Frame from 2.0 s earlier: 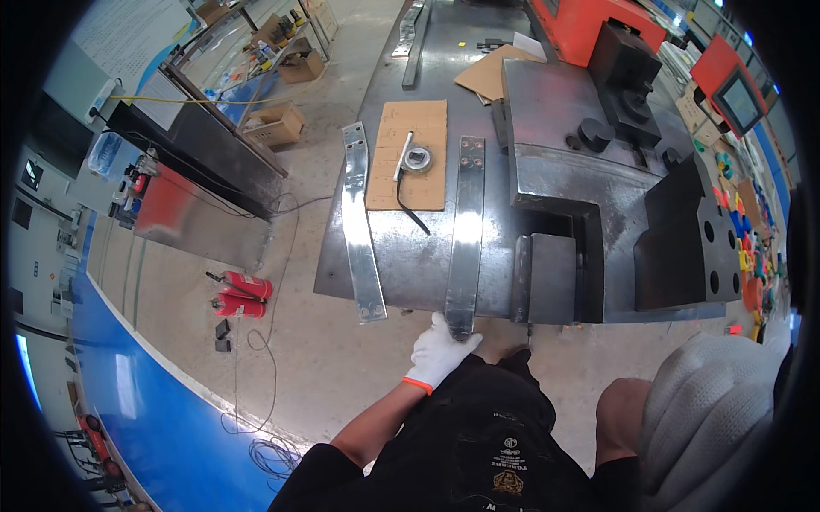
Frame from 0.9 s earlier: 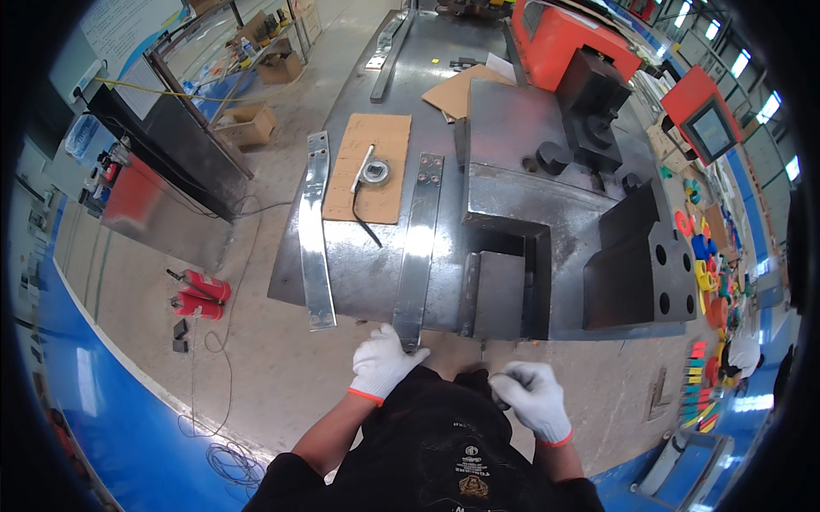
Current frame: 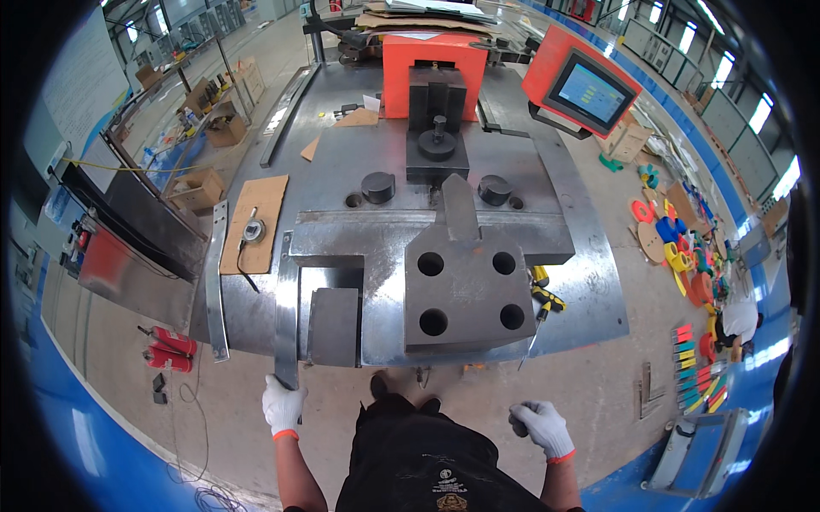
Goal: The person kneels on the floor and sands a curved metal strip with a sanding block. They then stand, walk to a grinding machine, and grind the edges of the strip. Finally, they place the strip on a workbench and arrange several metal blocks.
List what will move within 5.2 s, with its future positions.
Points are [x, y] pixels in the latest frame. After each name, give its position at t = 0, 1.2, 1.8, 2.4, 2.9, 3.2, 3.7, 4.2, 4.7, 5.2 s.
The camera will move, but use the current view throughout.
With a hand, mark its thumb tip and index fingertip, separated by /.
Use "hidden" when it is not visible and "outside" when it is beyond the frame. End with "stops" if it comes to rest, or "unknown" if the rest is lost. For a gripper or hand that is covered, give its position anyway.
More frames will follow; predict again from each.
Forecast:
flat shiny metal strip with bolt holes: [287, 311] [276, 250] [276, 250] [276, 250] [276, 250] [276, 250] [276, 250] [276, 250] [278, 288] [281, 316]
left hand: [302, 392]/[277, 383] [318, 257]/[293, 231] [399, 215]/[403, 188] [395, 216]/[406, 191] [396, 214]/[398, 178] [397, 213]/[394, 176] [398, 213]/[391, 174] [391, 216]/[384, 174] [339, 230]/[319, 189] [276, 343]/[250, 326]
right hand: [513, 406]/[511, 420] [515, 224]/[534, 183] [494, 215]/[503, 188] [499, 210]/[512, 198] [499, 212]/[513, 195] [497, 212]/[511, 195] [496, 211]/[510, 194] [487, 212]/[508, 175] [480, 206]/[502, 172] [498, 191]/[510, 173]

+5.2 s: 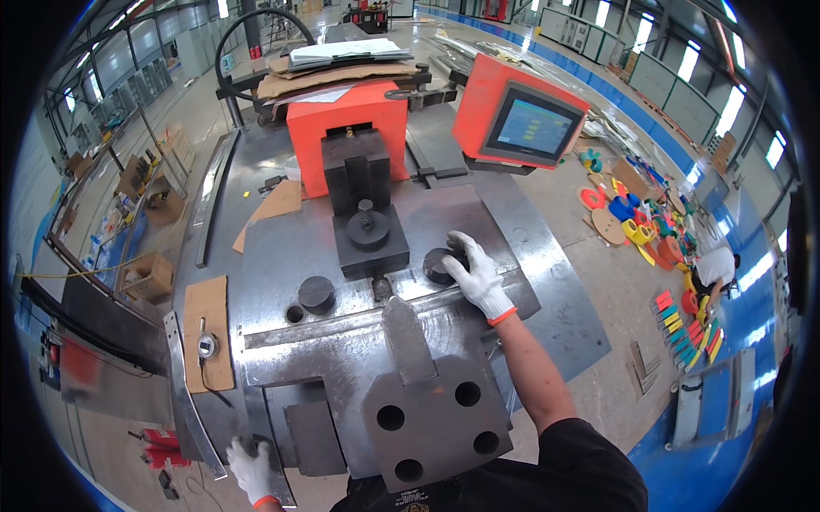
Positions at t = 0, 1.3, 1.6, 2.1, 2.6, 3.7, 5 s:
flat shiny metal strip with bolt holes: [260, 429] [249, 402] [205, 365] [253, 303] [257, 279] [250, 295] [250, 295]
left hand: [264, 450]/[234, 438] [293, 480]/[265, 467] [228, 471]/[203, 455] [229, 387]/[211, 362] [230, 349]/[212, 317] [338, 229]/[336, 235] [341, 227]/[332, 241]
right hand: [443, 260]/[453, 235] [479, 236]/[469, 228] [474, 241]/[463, 232] [476, 245]/[466, 235] [461, 233]/[458, 228] [397, 223]/[409, 225] [392, 215]/[394, 225]

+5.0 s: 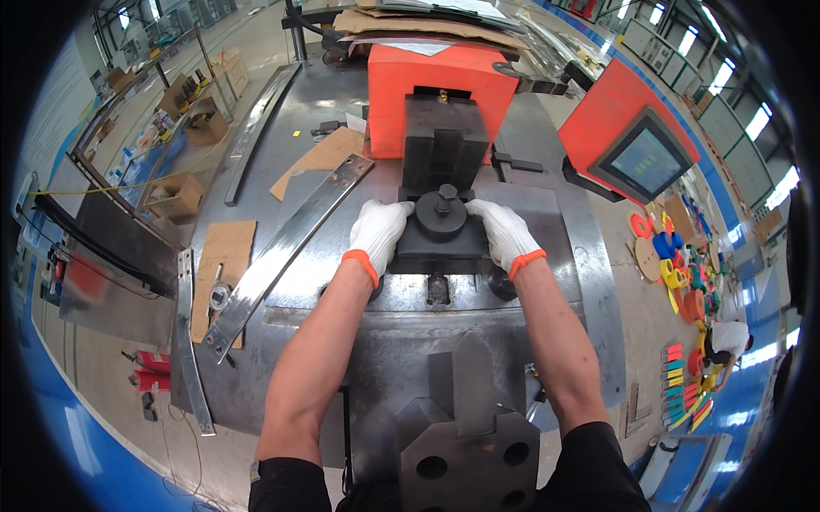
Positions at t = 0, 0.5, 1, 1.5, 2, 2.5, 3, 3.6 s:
flat shiny metal strip with bolt holes: [282, 250] [282, 250] [282, 250] [288, 242] [277, 264] [291, 279] [254, 286] [285, 272]
left hand: [408, 203]/[390, 214] [416, 200]/[397, 212] [400, 208]/[383, 211] [249, 298]/[243, 274] [214, 341]/[206, 310] [223, 349]/[231, 317] [228, 331]/[232, 315] [223, 330]/[220, 297]
right hand: [468, 204]/[465, 213] [470, 198]/[492, 211] [470, 193]/[488, 212] [468, 193]/[487, 210] [469, 193]/[489, 212] [477, 192]/[494, 210] [484, 187]/[476, 204] [475, 191]/[488, 209]

